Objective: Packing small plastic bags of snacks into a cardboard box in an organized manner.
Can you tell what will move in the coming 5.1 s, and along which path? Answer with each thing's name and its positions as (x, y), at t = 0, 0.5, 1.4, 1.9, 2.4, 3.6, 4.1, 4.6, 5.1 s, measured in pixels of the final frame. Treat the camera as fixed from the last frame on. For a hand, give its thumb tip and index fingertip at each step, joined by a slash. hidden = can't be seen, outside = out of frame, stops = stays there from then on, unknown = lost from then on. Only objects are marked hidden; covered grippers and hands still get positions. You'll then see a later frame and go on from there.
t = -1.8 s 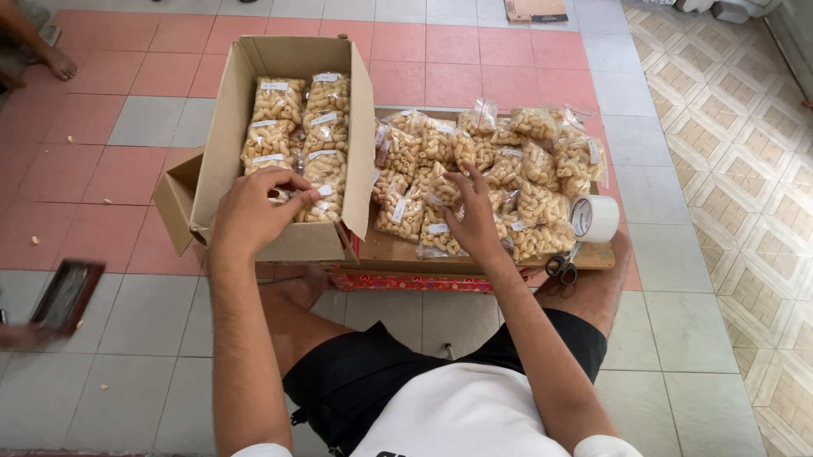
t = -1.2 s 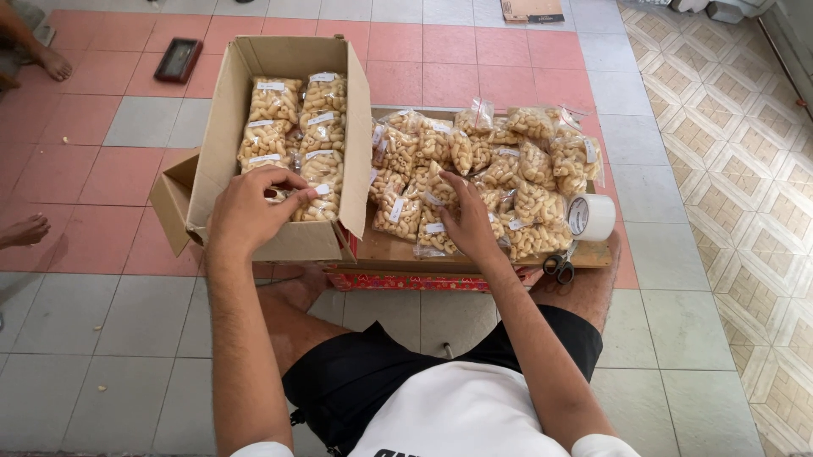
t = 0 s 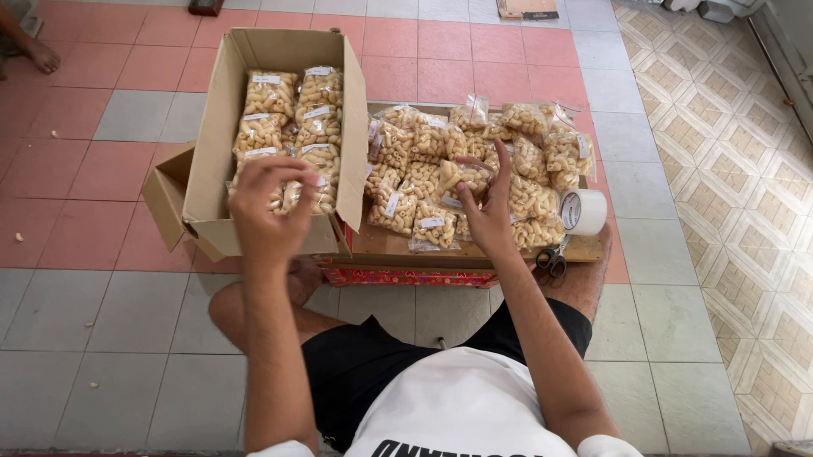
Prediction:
clear labeled snack bag: (465, 179) (458, 176) (464, 182) (471, 172) (485, 179) (466, 175) (466, 171) (460, 182) (453, 193)
left hand: (319, 175)/(313, 181) (458, 196)/(418, 145) (453, 183)/(444, 164) (463, 171)/(455, 167) (466, 173)/(467, 171) (458, 172)/(449, 156) (460, 160)/(452, 159) (431, 168)/(400, 153) (415, 162)/(393, 152)
right hand: (464, 185)/(500, 139) (488, 182)/(505, 154) (491, 173)/(485, 172) (477, 160)/(477, 162) (477, 168)/(481, 170) (471, 164)/(469, 162) (482, 157)/(478, 171) (497, 164)/(490, 187) (480, 208)/(455, 180)

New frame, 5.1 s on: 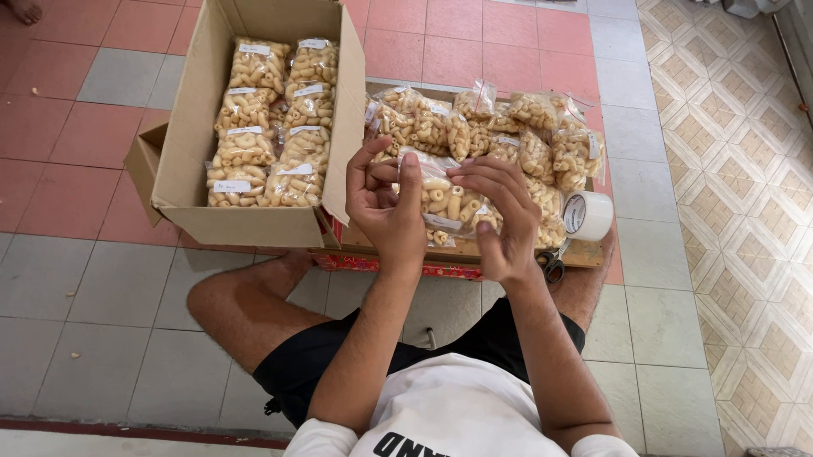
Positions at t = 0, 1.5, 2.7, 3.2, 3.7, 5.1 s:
clear labeled snack bag: (450, 197) (434, 203) (216, 179) stops
left hand: (410, 158)/(386, 145) (441, 232)/(394, 154) (215, 226)/(182, 198) (218, 226)/(191, 199) (219, 226)/(188, 201) (229, 224)/(191, 195)
right hand: (478, 218)/(452, 182) (448, 226)/(450, 161) (196, 182)/(193, 155) (203, 180)/(211, 158) (181, 133)/(180, 112) (281, 193)/(267, 164)

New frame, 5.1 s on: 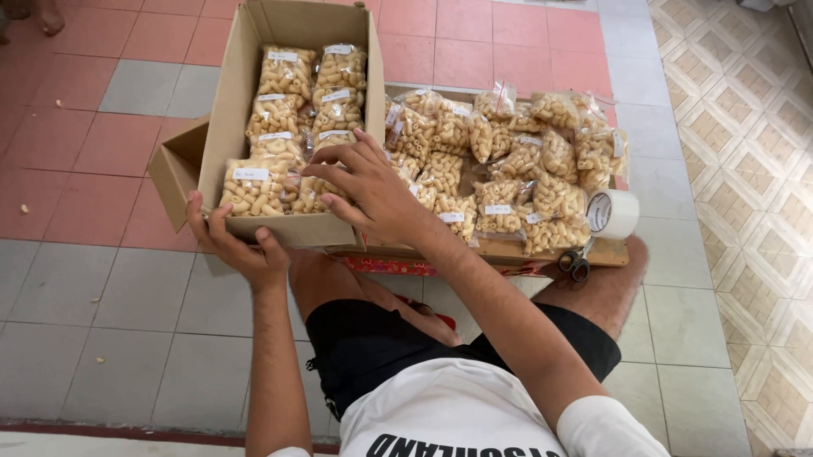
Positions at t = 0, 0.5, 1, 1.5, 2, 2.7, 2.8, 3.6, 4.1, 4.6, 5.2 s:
clear labeled snack bag: (489, 138) (489, 138) (482, 130) (472, 140) (492, 151) (492, 156) (493, 156) (494, 158) (489, 163) (491, 171) (483, 184)
left hand: (267, 229)/(229, 201) (269, 230)/(231, 202) (267, 230)/(228, 200) (268, 232)/(229, 201) (275, 227)/(233, 201) (487, 173)/(475, 147) (484, 168)/(473, 152) (488, 159)/(489, 156) (488, 164)/(483, 151) (485, 171)/(484, 168) (468, 177)/(462, 186)
right hand: (320, 198)/(304, 171) (323, 199)/(305, 172) (473, 127)/(477, 97) (462, 168)/(489, 132) (457, 178)/(496, 140) (490, 180)/(498, 146) (494, 175)/(493, 148) (510, 157)/(505, 148) (503, 171)/(507, 163) (519, 170)/(511, 172) (508, 178)/(505, 189)

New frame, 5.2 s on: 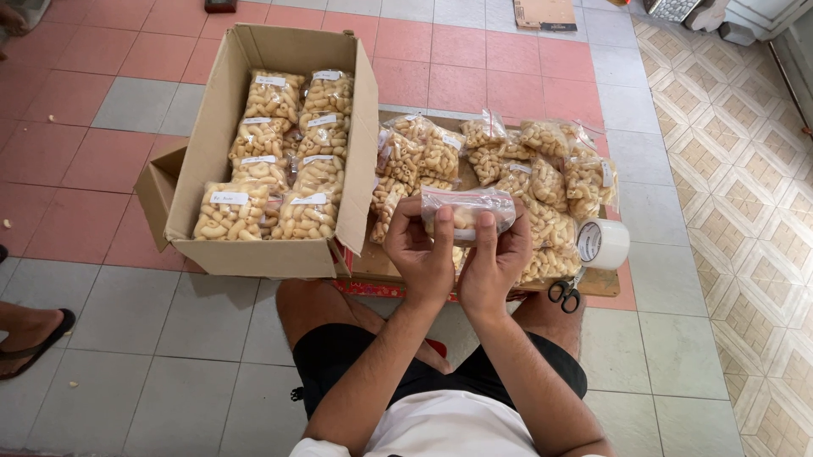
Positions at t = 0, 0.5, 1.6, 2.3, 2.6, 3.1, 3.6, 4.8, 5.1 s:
clear labeled snack bag: (466, 213) (452, 219) (469, 219) (479, 216) (470, 217) (396, 235) (244, 114) (232, 164) (237, 170)
left hand: (447, 209)/(442, 216) (429, 211)/(422, 225) (459, 239)/(386, 159) (493, 252)/(445, 184) (473, 251)/(440, 196) (408, 262)/(382, 211) (272, 211)/(242, 192) (271, 214)/(249, 190) (273, 215)/(250, 186)
right hand: (487, 211)/(485, 222) (490, 218)/(506, 216) (474, 255)/(494, 210) (505, 241)/(517, 201) (498, 237)/(526, 169) (426, 262)/(407, 202) (263, 118)/(261, 82) (228, 156)/(222, 128) (236, 158)/(240, 137)

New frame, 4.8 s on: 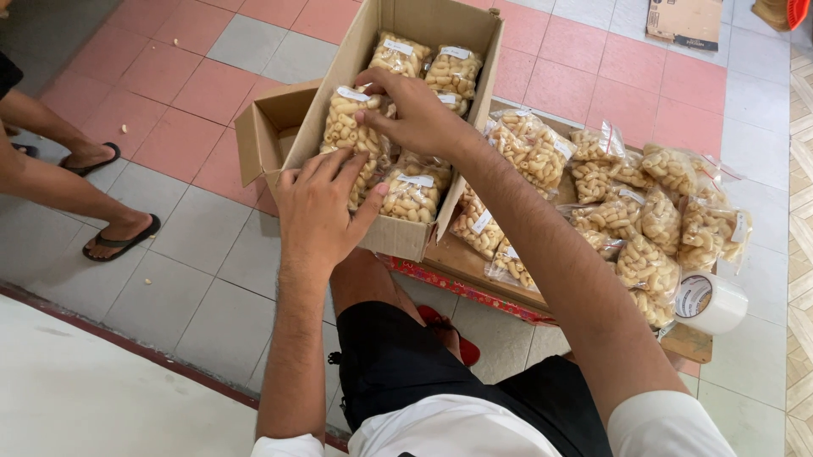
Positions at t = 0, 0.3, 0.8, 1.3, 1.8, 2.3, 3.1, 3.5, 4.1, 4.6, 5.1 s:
clear labeled snack bag: (545, 159) (545, 159) (545, 159) (545, 159) (545, 159) (545, 159) (552, 159) (591, 175) (603, 220) (609, 221) (613, 240)
left hand: (383, 184)/(364, 155) (385, 186)/(365, 151) (386, 184)/(366, 144) (386, 185)/(367, 147) (384, 182)/(368, 144) (382, 180)/(366, 145) (382, 179)/(368, 148) (460, 232)/(462, 205) (580, 225)/(571, 214) (597, 225)/(598, 211) (600, 244)/(601, 242)
right hand: (353, 116)/(353, 87) (357, 119)/(362, 98) (362, 122)/(362, 108) (375, 93)/(367, 76) (462, 178)/(429, 150) (487, 220)/(486, 186) (539, 158)/(577, 142) (553, 195)/(633, 158) (599, 245)/(681, 189) (599, 241)/(605, 218) (634, 245)/(627, 233)

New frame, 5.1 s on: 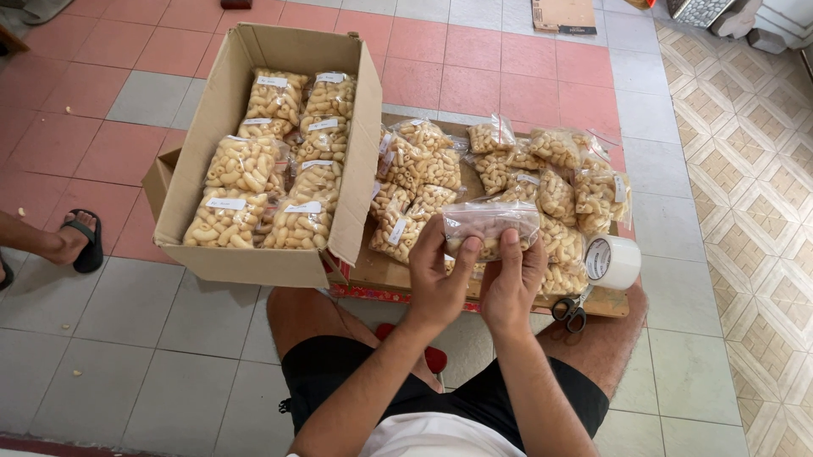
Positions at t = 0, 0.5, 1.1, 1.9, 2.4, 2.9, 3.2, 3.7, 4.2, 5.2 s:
clear labeled snack bag: (490, 231) (479, 239) (470, 256) (444, 254) (476, 259) (502, 254) (466, 246) (410, 269) (326, 206) (289, 172)
left hand: (476, 237)/(480, 235) (454, 237)/(453, 243) (448, 251)/(440, 259) (416, 208)/(413, 229) (460, 262)/(422, 193) (513, 287)/(473, 211) (471, 265)/(449, 212) (438, 290)/(424, 239) (330, 257)/(288, 186) (259, 243)/(270, 248)
right hand: (515, 230)/(507, 220) (505, 239)/(493, 237) (510, 254)/(536, 238) (420, 283)/(450, 236) (483, 292)/(496, 246) (529, 276)/(556, 240) (503, 252)/(515, 200) (436, 291)/(427, 239) (354, 217)/(338, 156) (294, 157)/(285, 133)

